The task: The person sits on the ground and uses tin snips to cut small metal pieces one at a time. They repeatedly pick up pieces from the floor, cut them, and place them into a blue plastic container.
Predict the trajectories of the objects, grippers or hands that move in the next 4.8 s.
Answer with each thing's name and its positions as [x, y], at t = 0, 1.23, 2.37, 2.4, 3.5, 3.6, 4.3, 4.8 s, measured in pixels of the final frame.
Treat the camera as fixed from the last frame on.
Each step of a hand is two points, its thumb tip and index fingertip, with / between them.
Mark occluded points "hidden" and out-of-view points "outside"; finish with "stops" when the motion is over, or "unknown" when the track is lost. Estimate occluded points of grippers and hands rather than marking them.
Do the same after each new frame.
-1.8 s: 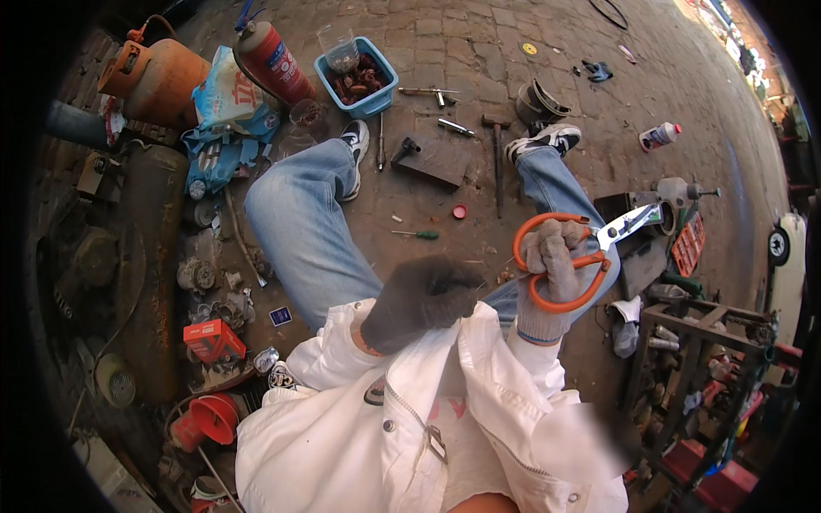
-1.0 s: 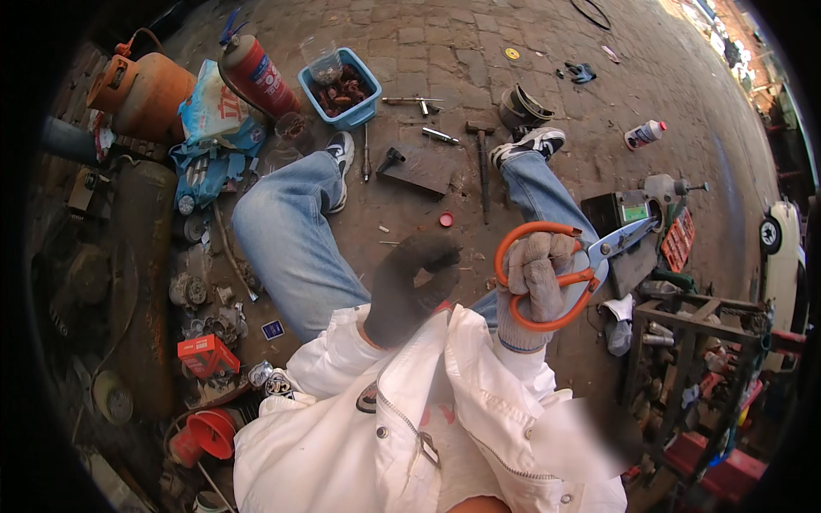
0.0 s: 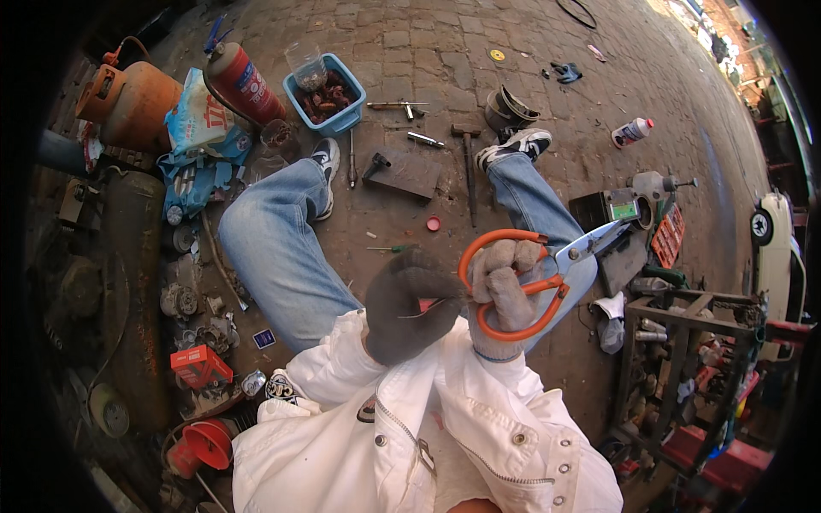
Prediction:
orange-handled tin snips: [550, 263] [552, 261] [541, 249] [545, 249] [556, 213] [556, 213] [592, 236] [540, 187]
thin copper wire piece: [430, 308] [440, 282] [443, 268] [445, 268] [473, 284] [474, 284] [481, 282] [446, 218]
left hand: [453, 302]/[452, 288] [429, 274]/[426, 262] [427, 266]/[427, 257] [426, 265]/[426, 257] [455, 294]/[463, 279] [455, 291]/[465, 278] [467, 290]/[476, 285] [430, 251]/[433, 211]
right hand: [484, 277]/[521, 267] [500, 263]/[506, 271] [493, 275]/[493, 273] [502, 274]/[501, 268] [508, 230]/[530, 228] [508, 233]/[528, 230] [538, 241]/[557, 231] [470, 201]/[481, 201]

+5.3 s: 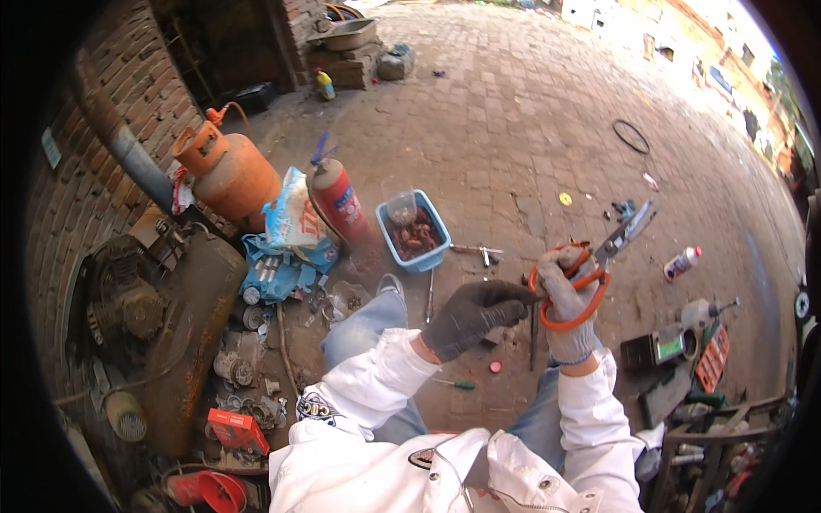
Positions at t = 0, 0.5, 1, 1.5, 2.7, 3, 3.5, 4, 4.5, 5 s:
orange-handled tin snips: [594, 263] [511, 295] [485, 315] [491, 308] [555, 275] [559, 266] [553, 265] [545, 274] [525, 285] [475, 314]
thin copper wire piece: [497, 331] [478, 288] [467, 302] [456, 283] [491, 310] [495, 303] [487, 301] [465, 287] [443, 272] [422, 257]
left hand: [519, 308]/[529, 297] [461, 289]/[467, 286] [456, 305]/[456, 302] [447, 297]/[448, 287] [467, 319]/[478, 301] [479, 322]/[487, 300] [466, 314]/[470, 303] [474, 318]/[469, 271] [444, 274]/[438, 269] [429, 283]/[424, 273]
right hand: [542, 270]/[551, 264] [493, 325]/[520, 283] [481, 335]/[496, 303] [490, 327]/[498, 296] [514, 296]/[527, 289] [522, 286]/[532, 283] [516, 288]/[523, 285] [511, 287]/[513, 297] [495, 299]/[506, 290] [464, 348]/[491, 298]

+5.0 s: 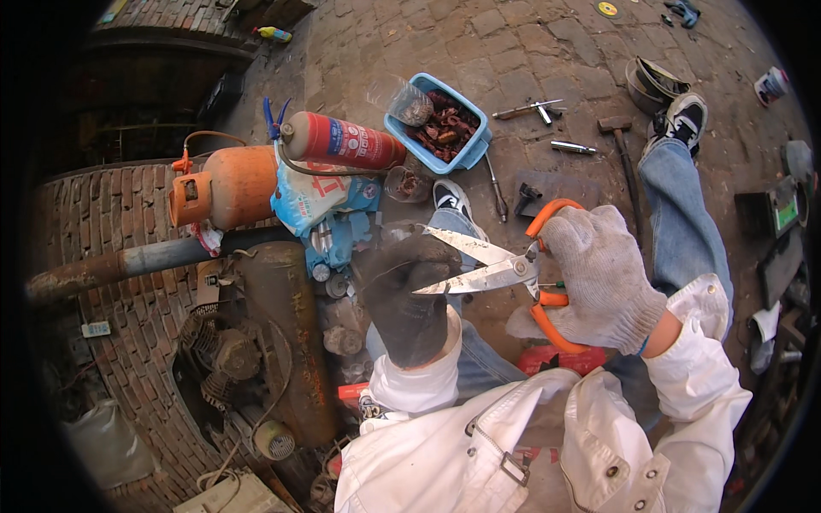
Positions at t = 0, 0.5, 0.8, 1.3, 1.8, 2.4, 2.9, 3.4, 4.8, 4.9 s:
orange-handled tin snips: [529, 271] [528, 271] [526, 272] [526, 270] [533, 254] [528, 259] [529, 258] [551, 249] [534, 254] [533, 256]
thin copper wire piece: [408, 231] [411, 232] [411, 232] [412, 229] [429, 225] [425, 227] [430, 229] hidden [500, 232] [506, 229]
left hand: [432, 270]/[423, 250] [428, 267]/[417, 244] [423, 262]/[420, 247] [416, 257]/[417, 244] [432, 252]/[425, 231] [425, 253]/[424, 234] [425, 247]/[417, 229] [426, 253]/[415, 242] [307, 289]/[328, 230] [341, 257]/[361, 205]
right hand: [524, 324]/[547, 240] [523, 327]/[548, 249] [521, 330]/[547, 254] [520, 315]/[555, 255] [528, 291]/[560, 234] [530, 291]/[553, 244] [534, 291]/[556, 243] [523, 300]/[563, 256] [540, 289]/[557, 244] [540, 290]/[556, 246]

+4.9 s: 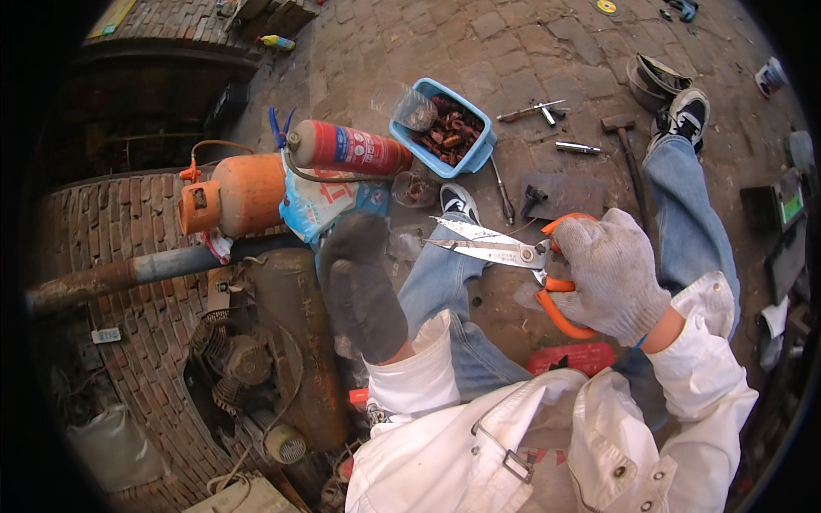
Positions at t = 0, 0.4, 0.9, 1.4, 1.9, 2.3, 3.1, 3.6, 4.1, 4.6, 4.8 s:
orange-handled tin snips: [538, 258] [538, 264] [538, 259] [532, 258] [531, 234] [527, 246] [531, 234] [535, 223] [536, 227] [584, 132] [514, 195]
thin copper wire piece: [511, 232] [505, 235] [490, 252] [480, 243] [465, 219] [466, 237] [482, 225] hidden hidden hidden hidden
left hand: [348, 263]/[366, 213] [463, 270]/[468, 261] [465, 258]/[460, 260] [471, 264]/[465, 251] [453, 249]/[465, 234] [462, 250]/[458, 234] [457, 247]/[469, 236] [479, 258]/[488, 245] [486, 263]/[491, 246] [446, 271]/[454, 254] [433, 262]/[437, 245]
right hand: [545, 292]/[560, 248] [543, 293]/[553, 244] [543, 292]/[550, 243] [533, 289]/[546, 240] [536, 261]/[562, 223] [531, 279]/[544, 228] [544, 263]/[548, 214] [553, 230]/[562, 201] [550, 244]/[551, 203] [576, 175]/[600, 174] [547, 230]/[542, 237]

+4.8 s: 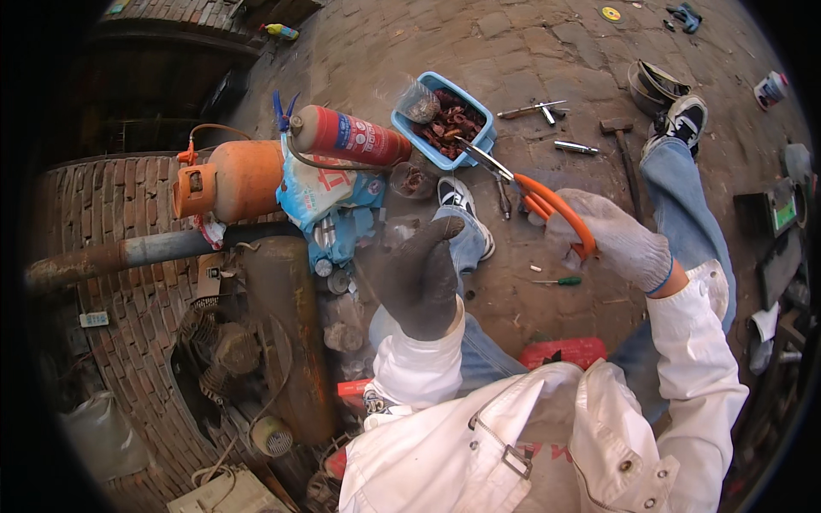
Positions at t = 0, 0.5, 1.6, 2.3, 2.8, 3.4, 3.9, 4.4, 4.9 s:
orange-handled tin snips: [520, 182] [598, 197] [533, 243] [564, 211] [538, 242] [543, 241] [598, 173] [625, 161] [622, 163]
thin copper wire piece: hidden [484, 223] [484, 240] [483, 233] [482, 228] [503, 242] [541, 243] [552, 235] [492, 192]
left hand: [439, 242]/[443, 226] [460, 247]/[462, 230] [461, 244]/[457, 240] [479, 249]/[482, 227] [461, 247]/[464, 236] [482, 256]/[490, 232] [518, 259]/[526, 249] [526, 266]/[539, 252] [474, 226]/[488, 211]
right hand: [551, 217]/[544, 225] [550, 242]/[547, 209] [526, 291]/[545, 224] [540, 245]/[574, 203] [529, 291]/[553, 229] [529, 286]/[553, 229] [549, 216]/[551, 213] [572, 210]/[576, 194] [574, 193]/[592, 172]

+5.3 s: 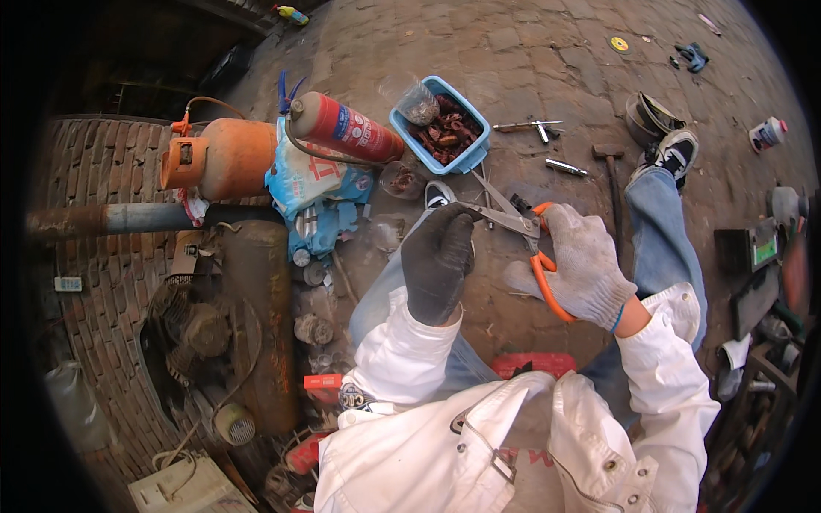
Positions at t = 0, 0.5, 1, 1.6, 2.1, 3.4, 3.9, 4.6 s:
orange-handled tin snips: [534, 237] [530, 238] [530, 244] [529, 241] [533, 240] [538, 243] [532, 254] [537, 247]
thin copper wire piece: [477, 205] [475, 213] [484, 226] [488, 219] [486, 224] [475, 208] [487, 235] [490, 222]
left hand: [465, 220]/[472, 211] [462, 223]/[468, 212] [484, 239]/[483, 229] [478, 238]/[484, 228] [481, 241]/[489, 225] [451, 225]/[457, 217] [484, 252]/[490, 243] [478, 231]/[485, 223]
right hand: [533, 261]/[546, 222] [528, 268]/[545, 228] [528, 271]/[542, 230] [533, 266]/[544, 220] [533, 268]/[545, 222] [518, 270]/[553, 239] [521, 283]/[544, 246] [539, 271]/[545, 234]

